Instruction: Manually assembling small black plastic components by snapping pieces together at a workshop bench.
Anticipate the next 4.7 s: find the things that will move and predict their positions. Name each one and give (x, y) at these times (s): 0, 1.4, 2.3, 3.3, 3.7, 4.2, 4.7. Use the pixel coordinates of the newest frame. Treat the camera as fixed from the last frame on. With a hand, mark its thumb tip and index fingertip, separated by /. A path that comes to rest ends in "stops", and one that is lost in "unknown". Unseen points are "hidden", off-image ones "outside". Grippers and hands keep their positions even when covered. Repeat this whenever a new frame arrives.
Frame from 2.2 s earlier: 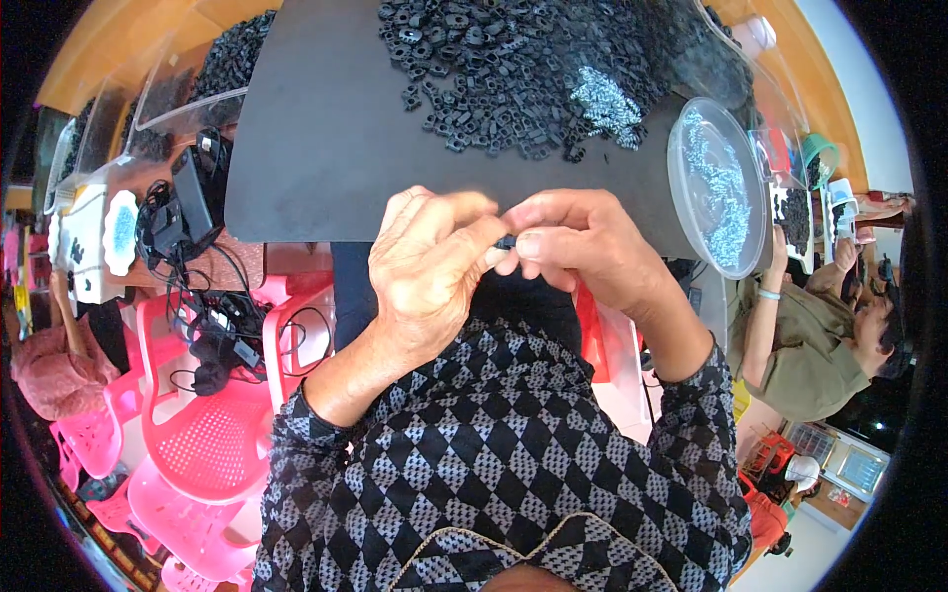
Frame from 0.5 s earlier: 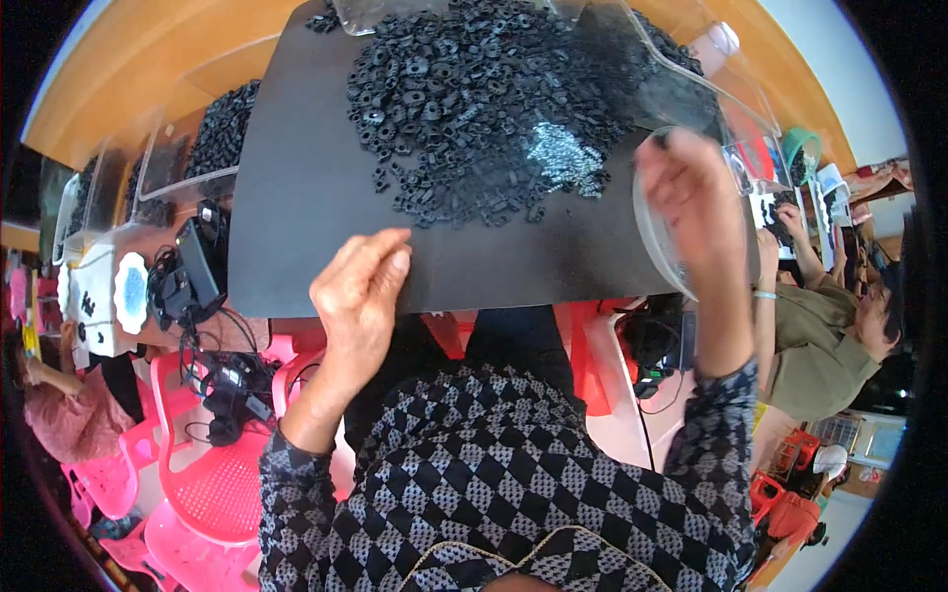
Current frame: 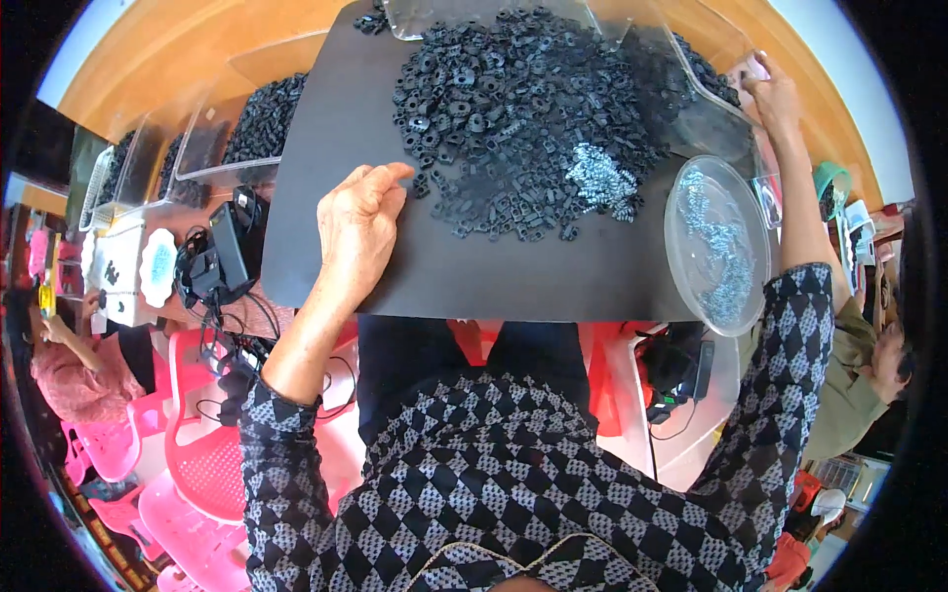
black plastic cord lock housing: hidden (456, 115) (484, 272) (445, 275) (430, 276) (413, 268) (394, 235)
small metal spring: hidden hidden (516, 273) (456, 273) (434, 273) (416, 265) hidden
left hand: (399, 191)/(410, 171) (461, 133)/(456, 111) (482, 285)/(481, 259) (481, 295)/(476, 276) (439, 291)/(433, 270) (420, 281)/(411, 263) (403, 246)/(395, 230)
right hand: (750, 71)/(756, 56) (591, 219)/(588, 214) (533, 273)/(533, 258) (485, 327)/(477, 285) (480, 213)/(468, 194) (436, 198)/(433, 187) (433, 228)/(439, 226)

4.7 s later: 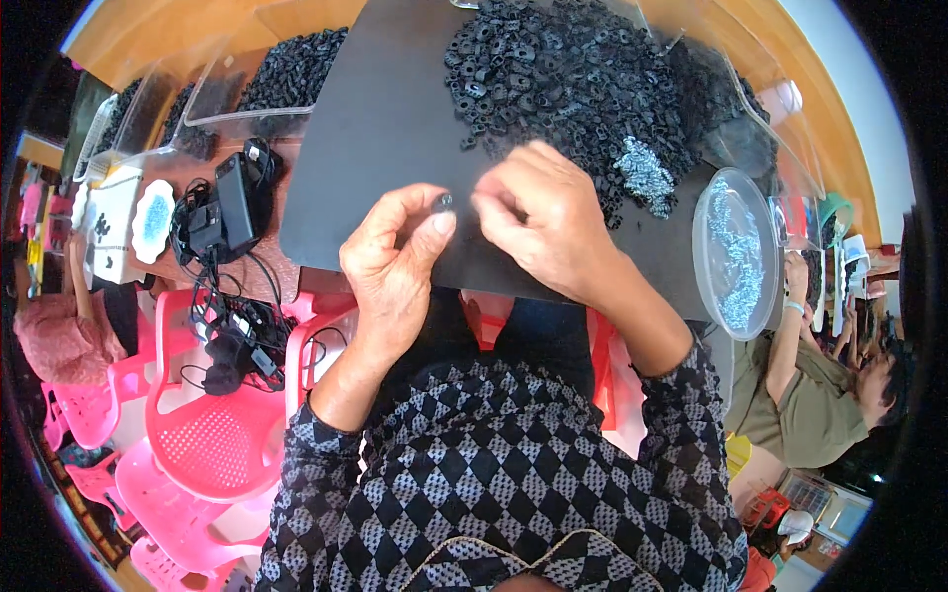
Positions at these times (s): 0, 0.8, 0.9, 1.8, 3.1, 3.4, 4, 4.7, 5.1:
black plastic cord lock housing: (443, 203) (515, 215) (515, 216) (537, 249) (536, 270) (538, 280) (558, 290) (554, 282) (551, 284)
black plastic plunger insert: hidden hidden (529, 245) (558, 247) (552, 266) (551, 276) hidden hidden hidden
left hand: (454, 215)/(444, 198) (519, 224)/(512, 204) (524, 231)/(519, 213) (538, 261)/(539, 237) (549, 284)/(545, 265) (552, 290)/(544, 274) (560, 302)/(556, 275) (561, 297)/(554, 269) (568, 296)/(553, 271)
right hand: (488, 200)/(496, 198) (523, 261)/(538, 248) (534, 252)/(550, 247) (571, 250)/(572, 244) (559, 268)/(566, 265) (564, 280)/(562, 273) (576, 284)/(552, 263) (572, 273)/(551, 294) (568, 271)/(553, 289)

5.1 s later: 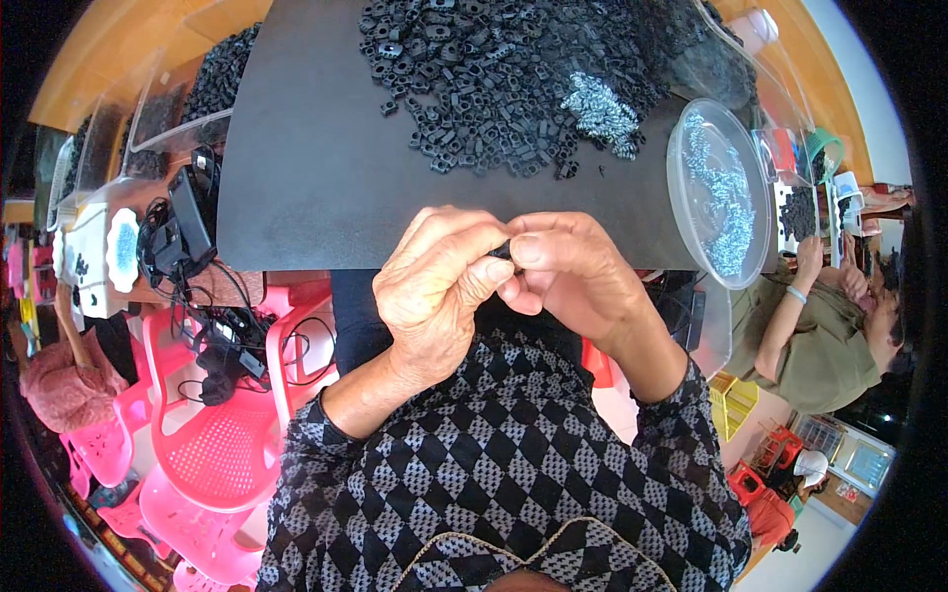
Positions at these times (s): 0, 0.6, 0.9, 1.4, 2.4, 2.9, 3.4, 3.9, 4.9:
black plastic plunger insert: hidden hidden hidden hidden (504, 236) (505, 231) (505, 236) (506, 237) (512, 256)
left hand: (522, 264)/(502, 236) (518, 265)/(502, 238) (512, 267)/(512, 242) (505, 254)/(500, 226) (498, 254)/(490, 232) (499, 253)/(495, 231) (496, 254)/(496, 233) (494, 253)/(494, 235) (500, 262)/(503, 251)
right hand: (518, 235)/(504, 257) (519, 241)/(507, 264) (518, 240)/(500, 265) (514, 242)/(522, 234) (521, 239)/(515, 224) (516, 237)/(515, 224) (516, 243)/(513, 223) (514, 244)/(517, 228) (520, 276)/(537, 265)

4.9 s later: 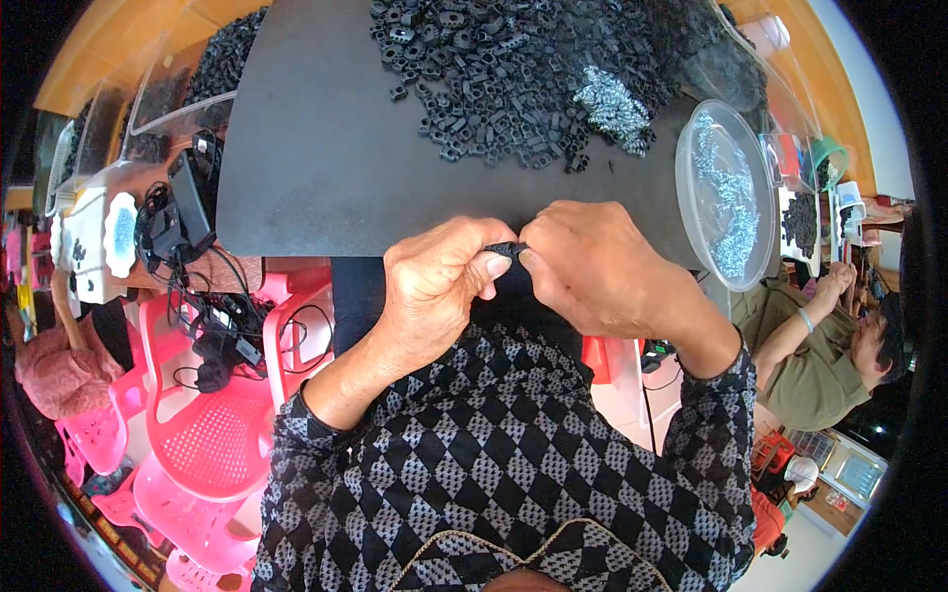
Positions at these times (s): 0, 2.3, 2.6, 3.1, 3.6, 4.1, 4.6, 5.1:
left hand: (508, 253)/(511, 242) (503, 247)/(508, 222) (506, 252)/(513, 236) (504, 263)/(510, 248) (493, 257)/(504, 247) (490, 256)/(501, 244) (490, 265)/(497, 250) (491, 267)/(498, 252)
right hand: (528, 268)/(546, 258) (538, 242)/(539, 262) (528, 253)/(552, 259) (524, 281)/(543, 274) (522, 279)/(534, 271) (522, 283)/(529, 268) (520, 281)/(533, 269) (523, 284)/(533, 275)

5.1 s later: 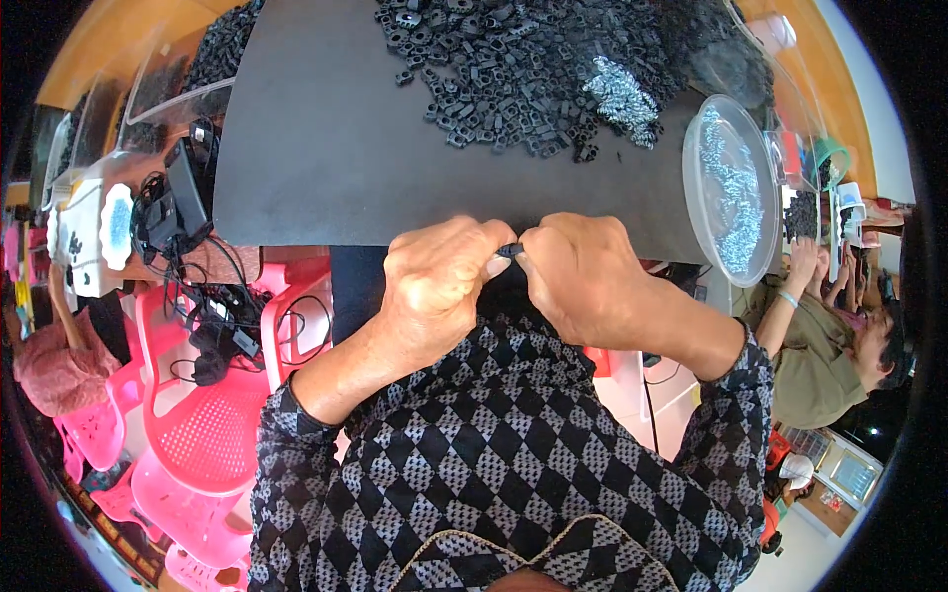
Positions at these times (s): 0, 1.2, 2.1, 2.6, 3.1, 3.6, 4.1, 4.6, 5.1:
black plastic cord lock housing: (507, 250) (495, 237) (499, 236) (500, 224) (499, 225) (497, 227) (497, 231) (494, 234) (498, 240)
left hand: (498, 256)/(507, 240) (507, 242)/(508, 228) (500, 245)/(509, 230) (507, 234)/(509, 206) (502, 238)/(507, 208) (503, 244)/(506, 213) (505, 245)/(506, 217) stops
right hand: (531, 273)/(542, 264) (521, 255)/(544, 252) (526, 257)/(539, 251) (532, 240)/(554, 250) (529, 238)/(552, 248) (530, 240)/(550, 249) (524, 251)/(541, 247) stops

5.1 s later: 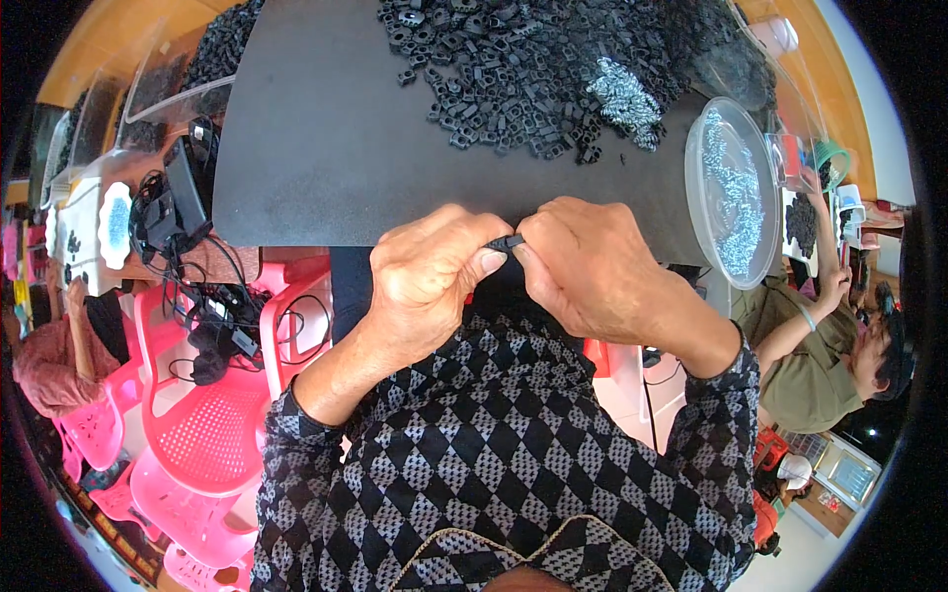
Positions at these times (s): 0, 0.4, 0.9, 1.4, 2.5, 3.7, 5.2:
black plastic cord lock housing: (501, 244) (500, 247) (503, 246) (511, 226) (556, 205) hidden hidden
left hand: (511, 252)/(504, 227) (508, 257)/(505, 239) (493, 252)/(502, 232) (514, 242)/(512, 204) (509, 224)/(511, 174) (440, 60)/(418, 54) (430, 59)/(415, 43)
right hand: (524, 258)/(542, 250) (522, 268)/(540, 253) (518, 266)/(534, 257) (535, 211)/(517, 241) (583, 192)/(546, 213) (765, 38)/(765, 26) (642, 154)/(645, 146)

